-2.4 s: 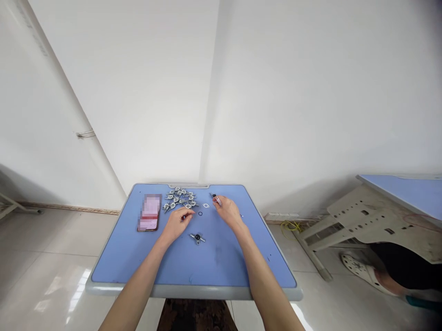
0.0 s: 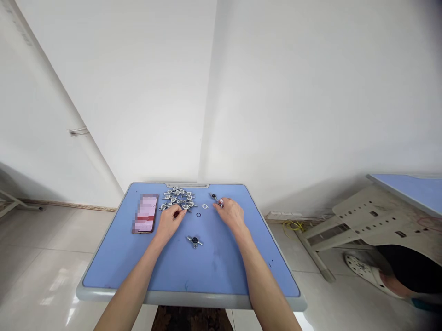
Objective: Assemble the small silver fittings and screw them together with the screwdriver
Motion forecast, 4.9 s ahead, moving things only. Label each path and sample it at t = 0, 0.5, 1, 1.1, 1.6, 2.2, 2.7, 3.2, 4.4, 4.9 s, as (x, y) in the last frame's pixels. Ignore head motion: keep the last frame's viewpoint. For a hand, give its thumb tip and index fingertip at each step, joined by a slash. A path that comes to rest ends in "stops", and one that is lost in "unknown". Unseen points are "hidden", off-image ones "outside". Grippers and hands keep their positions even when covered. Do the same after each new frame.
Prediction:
left hand: (185, 210)/(180, 218) (186, 210)/(181, 218) (188, 212)/(188, 218) (190, 212)/(192, 219) (195, 220)/(195, 219) (196, 247)/(194, 238) (194, 241)/(195, 238) (196, 243)/(197, 238) (196, 241)/(197, 240) (198, 239)/(197, 233)
right hand: (216, 204)/(219, 205) (212, 206)/(210, 208) (219, 198)/(219, 201) (206, 207)/(205, 209) (198, 218)/(196, 219) (202, 237)/(205, 240) (205, 238)/(206, 240) (208, 222)/(211, 228) (204, 240)/(204, 241) (207, 230)/(206, 231)

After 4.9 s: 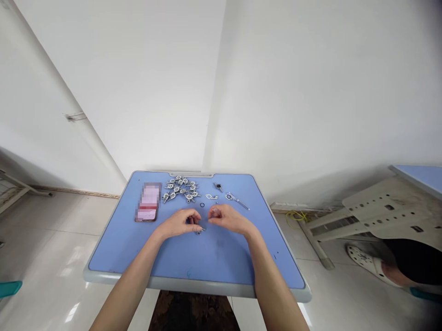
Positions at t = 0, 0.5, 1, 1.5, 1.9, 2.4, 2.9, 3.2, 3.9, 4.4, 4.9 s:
small black O-ring: (202, 204) (202, 204) (202, 207) (199, 212) (205, 225) (202, 227) hidden hidden hidden hidden hidden
left hand: (201, 229)/(201, 223) (191, 204)/(190, 208) (191, 205)/(191, 208) (198, 213)/(196, 217) (199, 219)/(198, 223) (195, 223)/(197, 225) (194, 223)/(198, 225) (194, 222)/(198, 224) (198, 231)/(197, 228) (194, 231)/(199, 227) (188, 212)/(193, 212)
right hand: (211, 221)/(210, 221) (206, 202)/(204, 199) (205, 205)/(205, 209) (200, 211)/(202, 214) (207, 225)/(207, 226) (206, 229)/(205, 229) (202, 225)/(201, 228) (204, 216)/(204, 223) (209, 229)/(211, 234) (217, 205)/(216, 209) (225, 196)/(219, 192)

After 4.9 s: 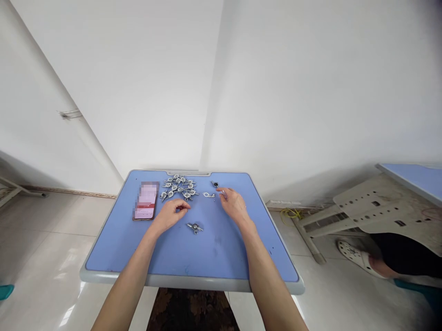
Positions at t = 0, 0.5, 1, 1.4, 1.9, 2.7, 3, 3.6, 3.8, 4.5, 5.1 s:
small silver-white washer: (206, 194) (205, 196) (204, 204) (201, 206) (192, 205) (193, 204) (196, 210) (199, 225) (198, 224) hidden hidden
left hand: (185, 210)/(190, 210) (185, 208)/(189, 208) (184, 206)/(188, 206) (185, 206)/(189, 206) (192, 208)/(190, 211) (192, 208)/(189, 213) (194, 210)/(191, 215) (192, 215)/(192, 218) (192, 216)/(193, 219) (191, 217)/(193, 220) (197, 231)/(196, 223)
right hand: (222, 195)/(216, 190) (207, 198)/(207, 197) (206, 206)/(205, 204) (202, 206)/(202, 206) (192, 205)/(190, 205) (196, 202)/(196, 205) (200, 209)/(201, 211) (204, 225)/(202, 228) (203, 224)/(200, 226) (199, 219)/(205, 224) (205, 231)/(205, 231)

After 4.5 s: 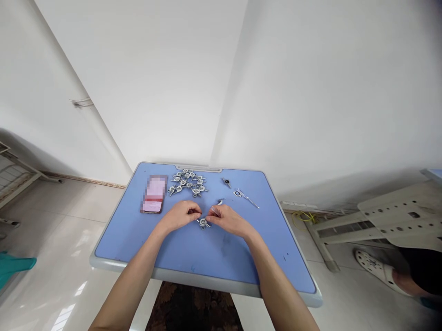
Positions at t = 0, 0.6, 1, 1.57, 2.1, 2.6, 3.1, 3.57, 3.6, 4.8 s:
thin screwdriver with red handle: hidden hidden hidden hidden hidden (228, 237) (213, 242) stops
left hand: (199, 214)/(201, 217) (206, 229)/(205, 221) (204, 225)/(203, 225) (202, 227)/(202, 230) (204, 229)/(204, 230) (203, 228)/(205, 230) (202, 226)/(205, 230) (203, 227)/(205, 231) stops
right hand: (208, 217)/(215, 222) (213, 229)/(214, 229) (214, 227)/(217, 230) (217, 231)/(220, 233) (217, 233)/(219, 234) (226, 236)/(220, 235) (218, 240)/(211, 239) (219, 239)/(211, 234) stops

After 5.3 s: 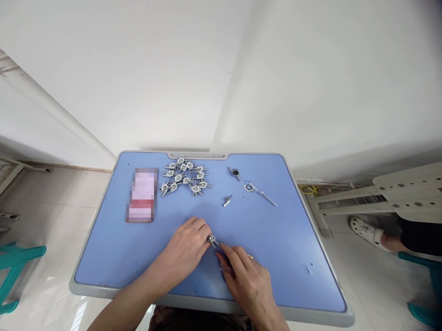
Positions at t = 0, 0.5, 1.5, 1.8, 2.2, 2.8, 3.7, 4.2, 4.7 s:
right hand: (223, 255)/(219, 245) (224, 251)/(220, 243) (218, 250)/(212, 246) (221, 247)/(217, 238) (225, 250)/(211, 235) (225, 250)/(210, 235) (226, 253)/(211, 240) stops

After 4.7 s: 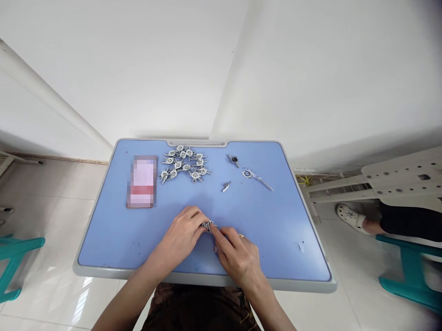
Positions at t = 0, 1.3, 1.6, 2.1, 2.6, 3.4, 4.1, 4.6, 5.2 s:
thin screwdriver with red handle: hidden hidden hidden (277, 199) (268, 176) (251, 178) (245, 214) (239, 217) (239, 215)
right hand: (222, 236)/(210, 223) (228, 240)/(217, 226) (222, 239)/(216, 225) (312, 177)/(274, 185) (268, 168)/(269, 176) (264, 164)/(263, 176) (252, 202)/(249, 210) (248, 205)/(245, 213) (246, 205)/(244, 211)

